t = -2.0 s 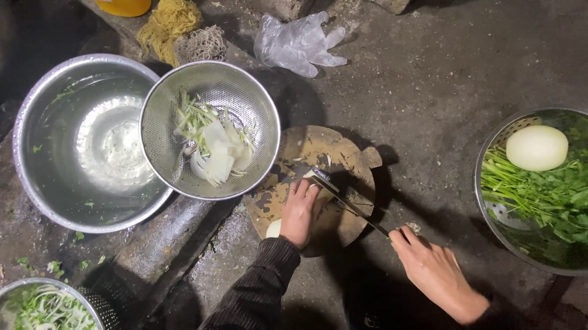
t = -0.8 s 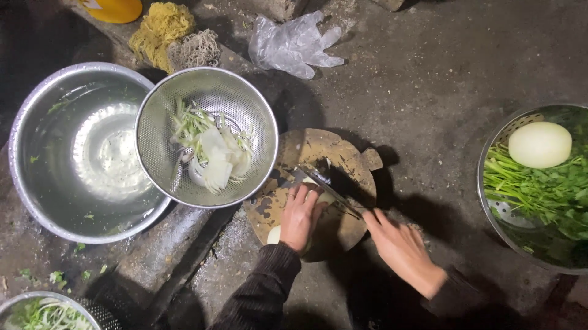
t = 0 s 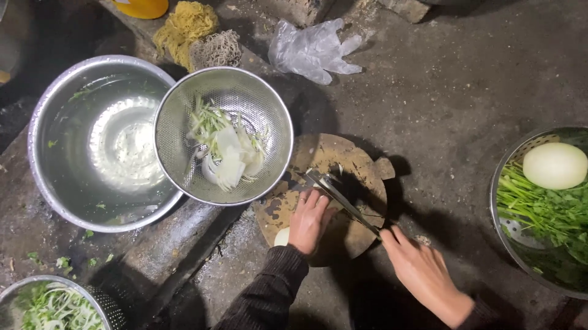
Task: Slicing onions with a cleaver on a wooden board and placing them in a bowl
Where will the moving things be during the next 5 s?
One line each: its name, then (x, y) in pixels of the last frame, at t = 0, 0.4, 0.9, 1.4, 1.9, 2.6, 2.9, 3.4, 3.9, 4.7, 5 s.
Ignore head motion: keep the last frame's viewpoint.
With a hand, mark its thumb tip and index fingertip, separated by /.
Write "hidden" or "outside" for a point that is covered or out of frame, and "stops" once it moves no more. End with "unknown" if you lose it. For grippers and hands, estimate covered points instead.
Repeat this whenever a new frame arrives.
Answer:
cleaver with wooden handle: (345, 204) (334, 188) (334, 192) (343, 200) (340, 182) (331, 189) (330, 182) (348, 204) (332, 192) (329, 188) (345, 203)
right hand: (402, 250)/(388, 242) (372, 227)/(369, 218) (375, 232)/(367, 227) (383, 247)/(387, 245) (366, 216)/(372, 199) (365, 223)/(362, 214) (360, 217)/(362, 203) (383, 246)/(382, 229) (372, 232)/(364, 219) (369, 229)/(363, 213) (381, 245)/(382, 230)

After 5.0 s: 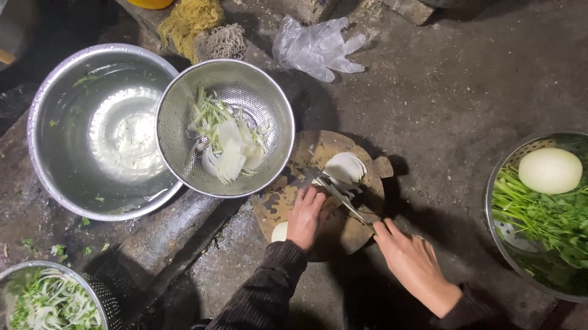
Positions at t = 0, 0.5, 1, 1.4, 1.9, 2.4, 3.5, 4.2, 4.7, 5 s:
cleaver with wooden handle: (344, 199) (337, 191) (327, 184) (344, 197) (328, 186) (345, 203) (347, 196) (276, 162) (254, 143) (292, 145)
peeled white onion half: (320, 188) (318, 185) (317, 186) (319, 186) (319, 186) (318, 187) hidden (320, 209) stops
thin translucent onion slices: hidden hidden hidden hidden hidden hidden (317, 179) (253, 169) (233, 158) (221, 151)
left hand: (325, 206)/(322, 203) (329, 207)/(322, 203) (329, 206)/(324, 197) (319, 208)/(322, 203) (327, 205)/(323, 201) (322, 209)/(321, 203) (315, 173)/(327, 168) (233, 150)/(248, 152) (272, 170)/(255, 129) (242, 165)/(254, 123)
right hand: (378, 241)/(379, 227) (365, 230)/(373, 223) (364, 223)/(358, 214) (378, 240)/(376, 214) (369, 223)/(357, 205) (378, 244)/(381, 229) (358, 234)/(354, 225) (293, 196)/(294, 185) (302, 157)/(297, 149) (333, 150)/(330, 153)

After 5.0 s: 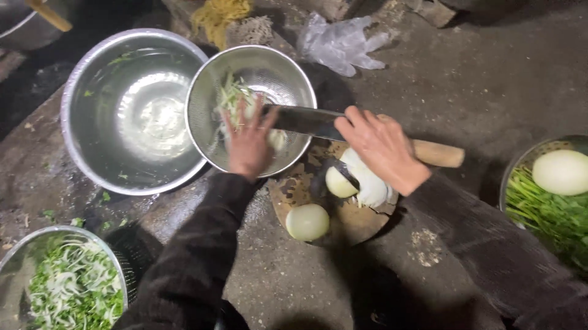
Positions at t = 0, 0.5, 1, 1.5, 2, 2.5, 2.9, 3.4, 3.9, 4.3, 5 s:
cleaver with wooden handle: (317, 124) (389, 150) (382, 156) (367, 165) (359, 178) (352, 190) (356, 196) (350, 192) (360, 203) (343, 179) (338, 177)
peeled white onion half: (341, 182) (348, 177) (337, 182) (321, 185) (342, 179) (342, 183) (340, 183) (336, 185) stops
thin translucent onion slices: (243, 132) (225, 123) stops
left hand: (264, 145)/(279, 105) (354, 190)/(331, 166) (338, 190)/(327, 171) (328, 193)/(312, 176) (338, 198)/(330, 172) (339, 194)/(331, 184) (342, 197)/(336, 190) (341, 196)/(332, 196) (342, 199)/(332, 196) stops
right hand: (355, 131)/(353, 133) (409, 193)/(418, 201) (392, 193)/(408, 209) (386, 206)/(401, 214) (380, 218)/(387, 213) (376, 229)/(380, 231) (383, 240)/(386, 234) (391, 246)/(384, 236) (396, 251)/(398, 248) (371, 224)/(367, 211) (368, 218)/(366, 207)

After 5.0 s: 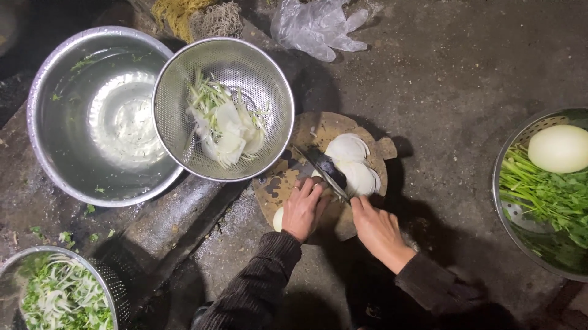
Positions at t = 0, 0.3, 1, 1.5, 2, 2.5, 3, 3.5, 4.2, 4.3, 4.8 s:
cleaver with wooden handle: (324, 174) (340, 178) (334, 210) (331, 208) (334, 212) (331, 209) (331, 207) (342, 228) (343, 186) (349, 177) (346, 182)
peeled white onion half: (319, 181) (319, 179) (325, 185) (325, 185) (325, 185) (325, 185) (325, 185) (332, 190) (321, 188) (326, 195) (318, 201)
left hand: (328, 198)/(322, 193) (327, 197)/(318, 191) (330, 241)/(333, 235) (323, 218)/(318, 223) (323, 216)/(319, 219) (321, 216)/(318, 222) (321, 217)/(318, 224) (319, 198)/(337, 178) (317, 204)/(317, 180) (319, 211)/(322, 188) (303, 205)/(303, 196)
right hand: (358, 215)/(355, 203) (366, 220)/(372, 207) (365, 248)/(372, 246) (355, 245)/(362, 237) (366, 249)/(368, 241) (359, 243)/(367, 239) (358, 243)/(366, 240) (364, 256)/(372, 255) (375, 223)/(375, 212) (372, 220)/(378, 206) (370, 227)/(377, 218)

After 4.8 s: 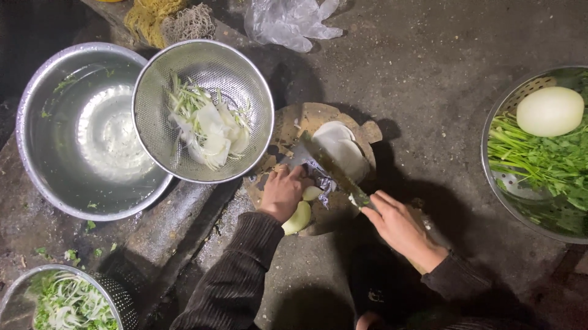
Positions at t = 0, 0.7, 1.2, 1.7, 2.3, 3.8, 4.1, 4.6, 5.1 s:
cleaver with wooden handle: (334, 170) (326, 177) (334, 196) (315, 169) (308, 167) (315, 170) (332, 194) (321, 178) (311, 171)
peeled white onion half: (311, 192) (310, 177) (312, 179) (310, 178) stops
left hand: (296, 198)/(295, 189) (315, 193)/(307, 194) (316, 192)/(307, 194) (317, 193)/(311, 190) (317, 192)/(314, 188) (314, 193)/(309, 193) stops
right hand: (362, 212)/(368, 202) (354, 217)/(358, 211) (379, 239)/(380, 234) (355, 205)/(353, 205) (349, 205)/(344, 197) (350, 207)/(351, 202) (373, 232)/(381, 228) (357, 214)/(365, 206) (347, 204)/(346, 197)

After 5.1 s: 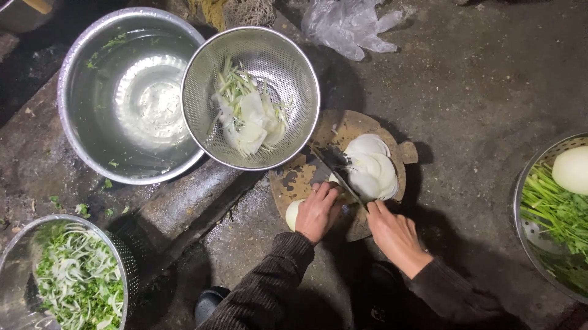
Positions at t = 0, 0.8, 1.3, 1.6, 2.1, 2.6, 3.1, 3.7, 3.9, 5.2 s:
cleaver with wooden handle: (340, 178) (344, 180) (348, 189) (347, 184) (342, 178) (350, 187) (353, 196) (356, 195) (339, 177) (343, 180)
right hand: (371, 218)/(370, 211) (368, 217)/(376, 206) (373, 231)/(377, 221) (375, 225)/(384, 216) (366, 216)/(370, 207) (374, 231)/(379, 220) (384, 240)/(389, 228) (381, 238)/(387, 230) (363, 216)/(369, 208) (367, 220)/(375, 206)

